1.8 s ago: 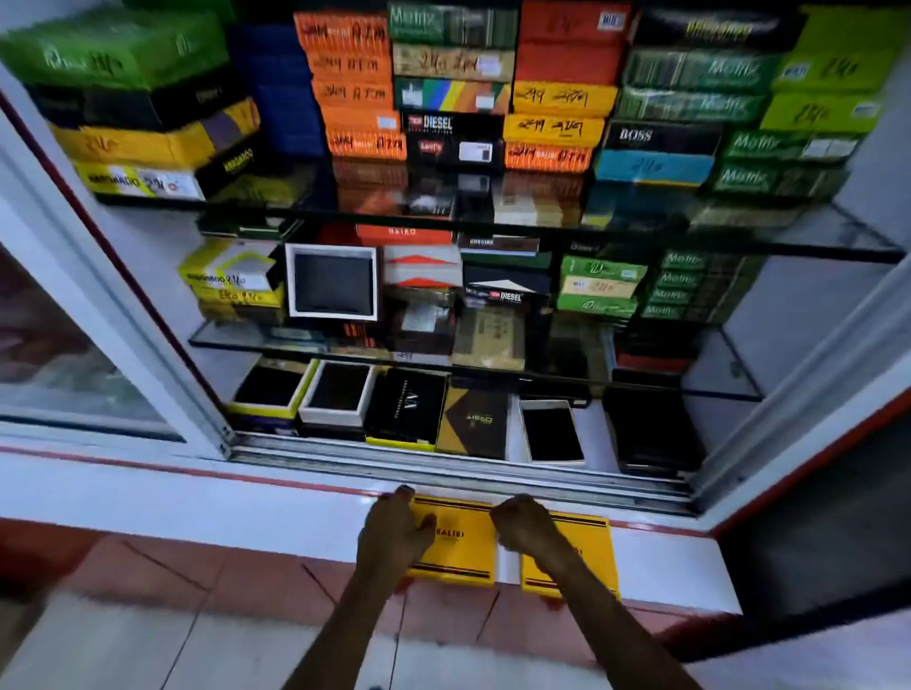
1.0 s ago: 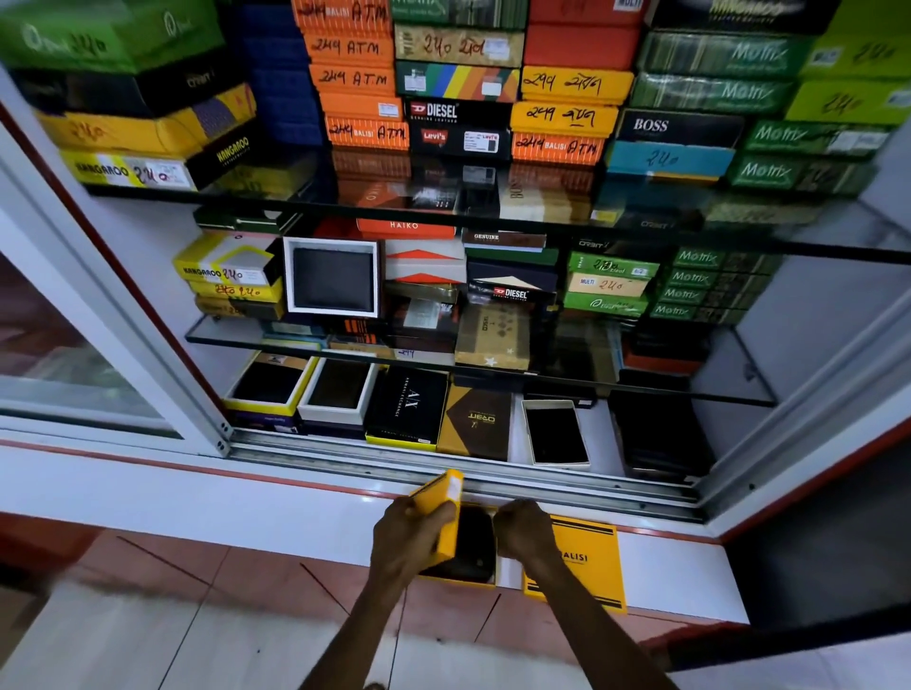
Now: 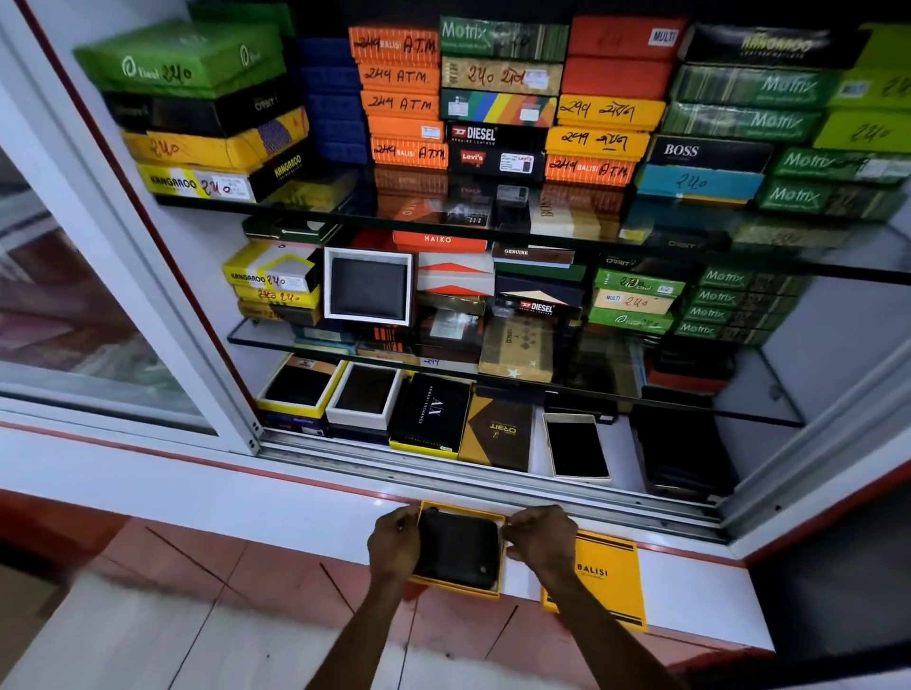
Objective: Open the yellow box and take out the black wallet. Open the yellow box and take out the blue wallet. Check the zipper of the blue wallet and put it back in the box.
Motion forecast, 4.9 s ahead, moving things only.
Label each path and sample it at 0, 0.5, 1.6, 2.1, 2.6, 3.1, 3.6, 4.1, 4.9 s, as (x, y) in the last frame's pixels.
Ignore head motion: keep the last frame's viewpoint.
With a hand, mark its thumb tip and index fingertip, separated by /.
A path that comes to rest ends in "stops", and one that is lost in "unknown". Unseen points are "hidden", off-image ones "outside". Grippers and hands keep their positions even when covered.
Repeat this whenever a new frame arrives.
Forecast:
black zip wallet: (458, 548) (481, 551) stops
yellow box lid: (595, 576) (590, 573) (559, 564) hidden hidden hidden hidden hidden hidden
yellow box tray: hidden hidden (631, 577) (603, 574) (616, 580) stops
blue zip wallet: hidden hidden (613, 576) (588, 573) (601, 560) (607, 487) (569, 387) (588, 349) (590, 349)
left hand: (416, 513)/(426, 518) (547, 540)/(552, 548) (534, 535)/(535, 529) (576, 522)/(561, 535) (575, 508)/(564, 523) (602, 459)/(598, 449) (550, 348)/(554, 351) (550, 346)/(560, 354) (556, 359)/(565, 346)
right hand: (501, 540)/(506, 536) (638, 550)/(634, 590) (667, 583)/(664, 571) (613, 557)/(615, 585) (617, 545)/(632, 552) (621, 424)/(598, 395) (665, 366)/(662, 364) (616, 405)/(622, 410) (658, 381)/(651, 375)

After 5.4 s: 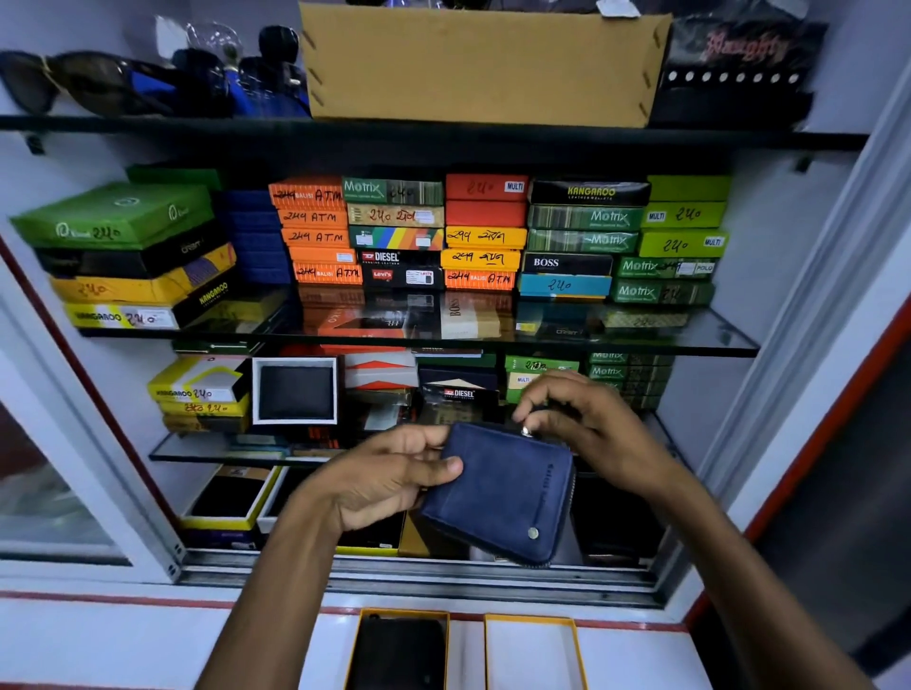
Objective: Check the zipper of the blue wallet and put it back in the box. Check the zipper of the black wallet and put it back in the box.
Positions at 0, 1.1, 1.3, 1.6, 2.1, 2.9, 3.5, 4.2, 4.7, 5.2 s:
black zip wallet: (400, 654) (400, 654) (400, 654) (400, 654) (400, 654) (400, 654) (400, 654) (390, 655) (383, 641) (389, 565)
yellow box tray: (535, 656) (535, 656) (535, 656) (535, 656) (535, 656) (536, 422) (537, 384) (531, 391) stops
blue zip wallet: (500, 489) (529, 478) (532, 518) (533, 617) (533, 662) (533, 424) (537, 387) (530, 391) stops
left hand: (467, 469)/(490, 448) (479, 503)/(480, 470) (495, 523)/(480, 480) (511, 614)/(502, 601) (527, 647)/(503, 638) (501, 423)/(498, 396) (485, 418)/(464, 382) (375, 621)/(363, 639) (374, 594)/(375, 609) (400, 538)/(402, 523)
right hand: (522, 417)/(517, 421) (592, 495)/(588, 473) (589, 529)/(591, 479) (576, 617)/(566, 605) (566, 647)/(573, 646) (577, 419)/(577, 399) (571, 400)/(594, 372) (417, 636)/(434, 643) (404, 617)/(424, 604) (409, 501)/(389, 479)

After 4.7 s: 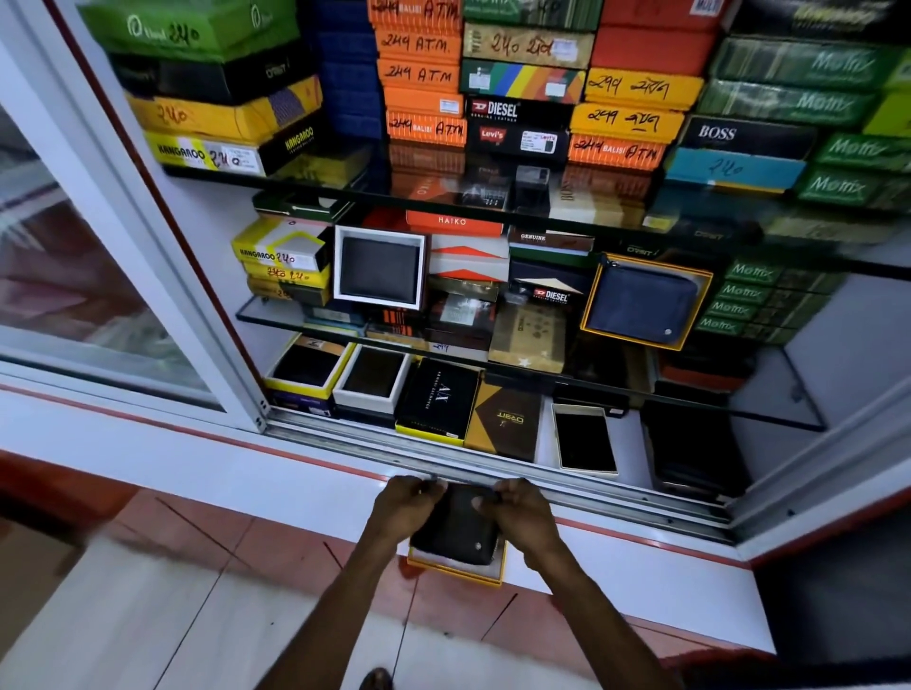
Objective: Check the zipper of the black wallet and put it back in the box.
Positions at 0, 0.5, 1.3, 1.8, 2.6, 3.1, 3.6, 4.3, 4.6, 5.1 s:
yellow box tray: (458, 542) (458, 542) (458, 542) (458, 542) (458, 542) (458, 542) (458, 542) (458, 542) (465, 535) (492, 395)
black zip wallet: (457, 522) (500, 467) (532, 370) (548, 359) (585, 416) (605, 404) (581, 400) (473, 518) (468, 533) (504, 390)
left hand: (445, 477)/(443, 489) (490, 435)/(489, 421) (474, 352)/(482, 364) (479, 344)/(516, 357) (526, 380)/(545, 367) (540, 356)/(548, 372) (477, 406)/(496, 387) (449, 500)/(437, 495) (452, 506)/(430, 500) (450, 355)/(444, 353)
right hand: (471, 502)/(491, 495) (503, 400)/(482, 374) (564, 388)/(564, 383) (511, 423)/(512, 421) (606, 336)/(595, 343) (673, 307)/(614, 326) (602, 420)/(601, 409) (504, 522)/(504, 526) (495, 526)/(503, 524) (545, 382)/(548, 366)

